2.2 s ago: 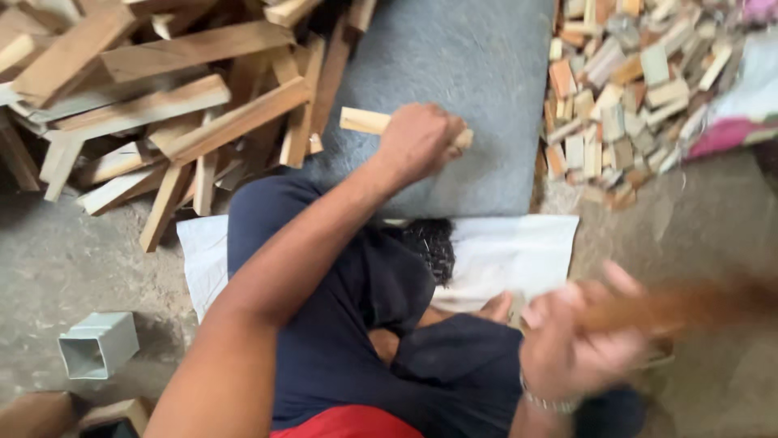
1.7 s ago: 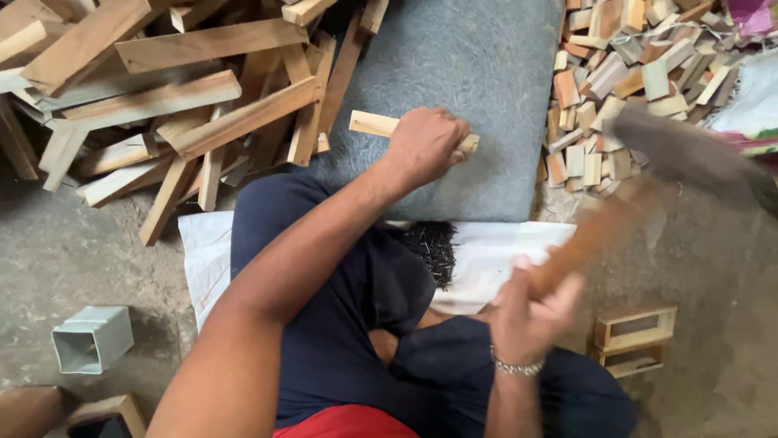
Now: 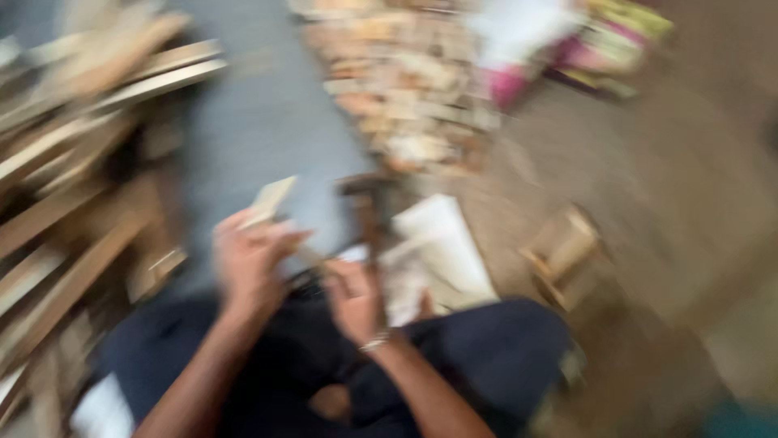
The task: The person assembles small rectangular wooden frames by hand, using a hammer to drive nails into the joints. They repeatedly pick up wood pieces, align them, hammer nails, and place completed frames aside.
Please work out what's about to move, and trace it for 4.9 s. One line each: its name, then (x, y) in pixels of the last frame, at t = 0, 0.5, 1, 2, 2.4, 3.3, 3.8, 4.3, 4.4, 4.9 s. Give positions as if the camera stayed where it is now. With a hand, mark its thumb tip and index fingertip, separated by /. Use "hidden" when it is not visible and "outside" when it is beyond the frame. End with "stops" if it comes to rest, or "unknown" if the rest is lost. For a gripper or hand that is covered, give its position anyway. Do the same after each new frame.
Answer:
wooden-handled hammer: (368, 231) (333, 230) (361, 244) stops
pale wooden slat with end blocks (frame): (267, 213) (271, 213) (274, 212) (254, 231) (250, 232) (240, 217) stops
small wooden block: hidden hidden (418, 195) (346, 223) (321, 230) (296, 220) stops
left hand: (293, 224)/(277, 210) (358, 252)/(375, 232) (295, 229)/(280, 185) (290, 232)/(282, 207) (288, 232)/(286, 209) (299, 223)/(295, 201) stops
right hand: (332, 278)/(332, 261) (317, 284)/(313, 277) (416, 194)/(418, 186) (324, 224)/(335, 216) (303, 220)/(312, 206) (302, 220)/(300, 196) stops

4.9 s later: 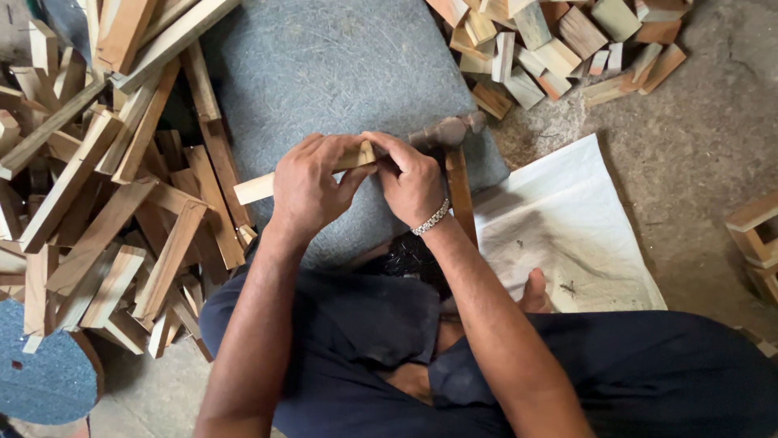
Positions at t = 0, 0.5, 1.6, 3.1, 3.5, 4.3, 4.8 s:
wooden-handled hammer: (457, 183) (457, 183) (472, 179) (496, 182) (502, 183) (493, 184) (444, 207)
pale wooden slat with end blocks (frame): (304, 173) (303, 173) (305, 174) (308, 177) (304, 196) stops
small wooden block: (378, 155) (377, 155) (383, 145) (383, 129) (381, 141) stops
brown wooden slat: hidden hidden hidden hidden hidden (186, 183) (346, 253)
left hand: (372, 168)/(359, 140) (371, 169)/(358, 141) (382, 158)/(327, 86) (297, 179)/(279, 165) (266, 149)/(259, 134) (163, 208)/(185, 206) (355, 314)/(344, 296)
right hand: (378, 158)/(369, 129) (377, 157)/(369, 130) (435, 273)/(459, 256) (472, 232)/(483, 224) (461, 226)/(480, 219) (458, 224)/(475, 212) (421, 274)/(420, 233)

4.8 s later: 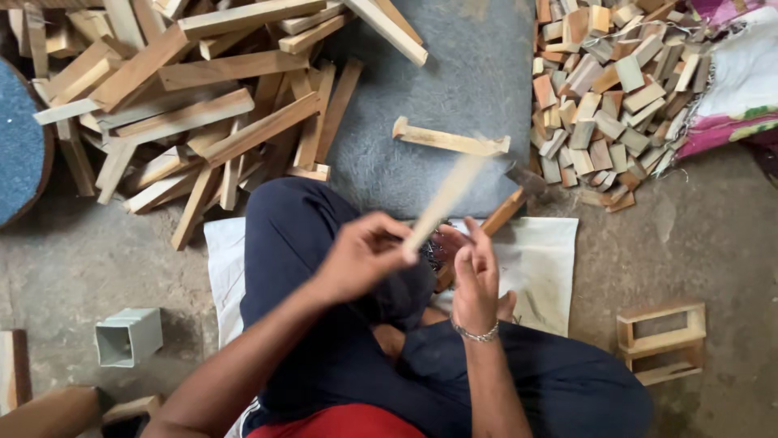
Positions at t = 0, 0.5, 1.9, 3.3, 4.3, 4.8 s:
pale wooden slat with end blocks (frame): (451, 141) (450, 133) (400, 144) stops
small wooden block: (502, 146) (503, 137) hidden (475, 140) (475, 140) (477, 126)
brown wooden slat: (442, 203) (536, 254) hidden (441, 218) (395, 101) (377, 116)
left hand: (411, 254)/(409, 236) (448, 133)/(451, 127) unknown
right hand: (467, 251)/(468, 228) (534, 254)/(521, 240) (471, 272)/(485, 251) (459, 262)/(476, 263) (474, 168)/(499, 133) (469, 133)/(480, 117)

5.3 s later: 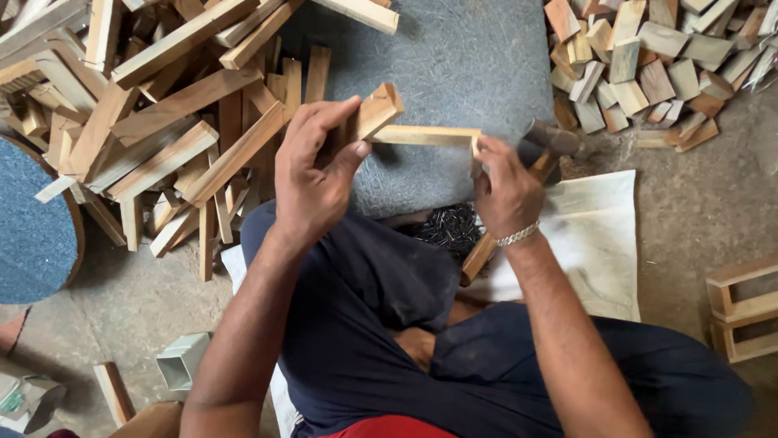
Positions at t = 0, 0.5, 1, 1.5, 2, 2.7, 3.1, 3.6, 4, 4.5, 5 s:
wooden-handled hammer: (517, 201) (517, 201) (517, 201) (517, 201) (517, 201) (517, 201) (517, 201) (517, 201) (517, 201) (544, 200) (595, 210)
small wooden block: (477, 152) (480, 131) (482, 127) (482, 127) hidden hidden hidden hidden hidden hidden hidden
brown wooden slat: (362, 124) (362, 143) (397, 166) (394, 179) (418, 123) (421, 131) (421, 131) (421, 131) (422, 130) (424, 118) (429, 122)
left hand: (366, 143)/(356, 99) (353, 127)/(333, 109) (370, 150)/(363, 147) (432, 200)/(441, 169) (456, 145)/(472, 117) (474, 157)/(483, 130) (475, 158)/(482, 129) (478, 157)/(480, 127) (474, 158)/(478, 129) (486, 145)/(488, 114) (488, 148)/(499, 64)
right hand: (482, 162)/(483, 151) (473, 145)/(491, 109) (447, 196)/(463, 164) (464, 190)/(461, 161) (474, 154)/(489, 116) (475, 153)/(485, 121) (473, 155)/(483, 122) (471, 154)/(482, 121) (478, 161)/(495, 127) (510, 234)/(512, 214) (530, 265)/(557, 251)

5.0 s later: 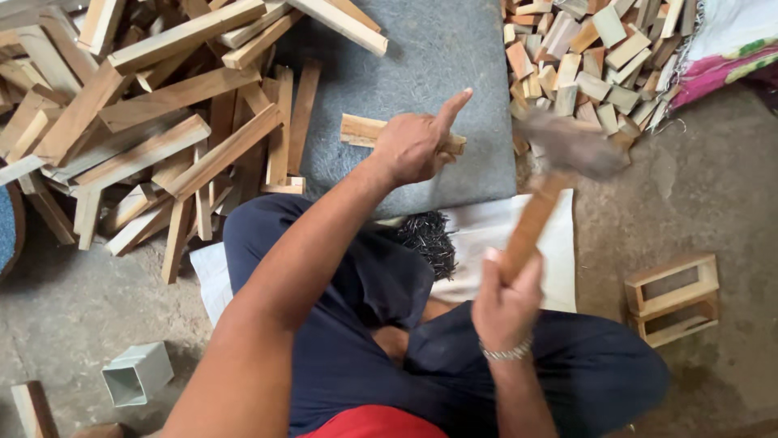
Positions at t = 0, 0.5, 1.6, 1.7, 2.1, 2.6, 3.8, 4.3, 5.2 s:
wooden-handled hammer: (541, 204) (689, 371) (483, 189) (490, 203) (490, 203) (490, 203) (521, 169) (503, 166) (535, 186)
pale wooden slat with end blocks (frame): (402, 139) (401, 139) (370, 109) (373, 110) (386, 125) (387, 113) (400, 104) (403, 106) (397, 98)
brown wooden slat: (402, 133) (403, 134) (369, 101) (372, 103) (385, 118) (388, 107) (400, 98) (403, 100) (397, 92)
left hand: (451, 159)/(464, 89) (450, 159)/(462, 81) (344, 97)/(310, 84) (348, 104)/(315, 90) (411, 164)/(391, 139) (434, 131)/(435, 109) (445, 123)/(443, 106) (446, 118)/(451, 77) (444, 119)/(448, 100)
right hand: (492, 250)/(513, 238) (570, 294)/(615, 286) (448, 208)/(483, 184) (442, 185)/(476, 156) (430, 138)/(444, 106) (430, 133)/(443, 112) (493, 240)/(504, 225) (480, 220)/(502, 203) (490, 229)/(494, 230)

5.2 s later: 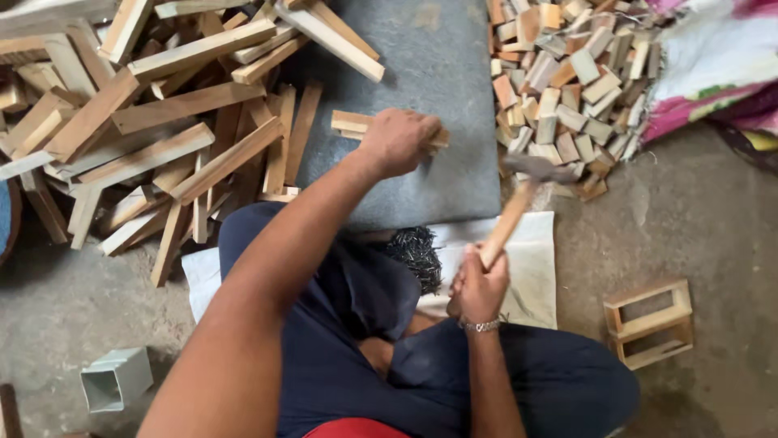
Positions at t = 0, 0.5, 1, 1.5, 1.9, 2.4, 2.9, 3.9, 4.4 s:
wooden-handled hammer: (511, 217) (462, 249) (450, 241) (450, 241) (450, 241) (458, 246) (470, 247) (456, 235) (461, 245)
pale wooden slat with end blocks (frame): (389, 133) (461, 212) (616, 304) (696, 355) (697, 341) (685, 336) stops
brown wooden slat: (389, 128) (468, 193) (583, 316) (679, 357) (680, 344) (671, 341) stops
whitish wooden slat: (332, 43) (332, 43) (332, 43) (332, 43) (332, 43) (300, 56) (369, 148) (397, 168) (399, 150)
left hand: (430, 152)/(434, 136) (443, 223)/(439, 188) (573, 292)/(564, 264) (452, 314)/(450, 298) (397, 247)/(393, 233) (321, 68)/(325, 59) (354, 120)/(373, 123) (388, 157)/(398, 129) (396, 147)/(410, 136)
right hand: (470, 252)/(474, 253) (442, 275)/(489, 266) (589, 344)/(612, 337) (673, 378)/(685, 371) (668, 336)/(691, 334) (431, 285)/(469, 261) (448, 283)/(471, 261) (455, 289)/(469, 258) (523, 170)/(535, 167)

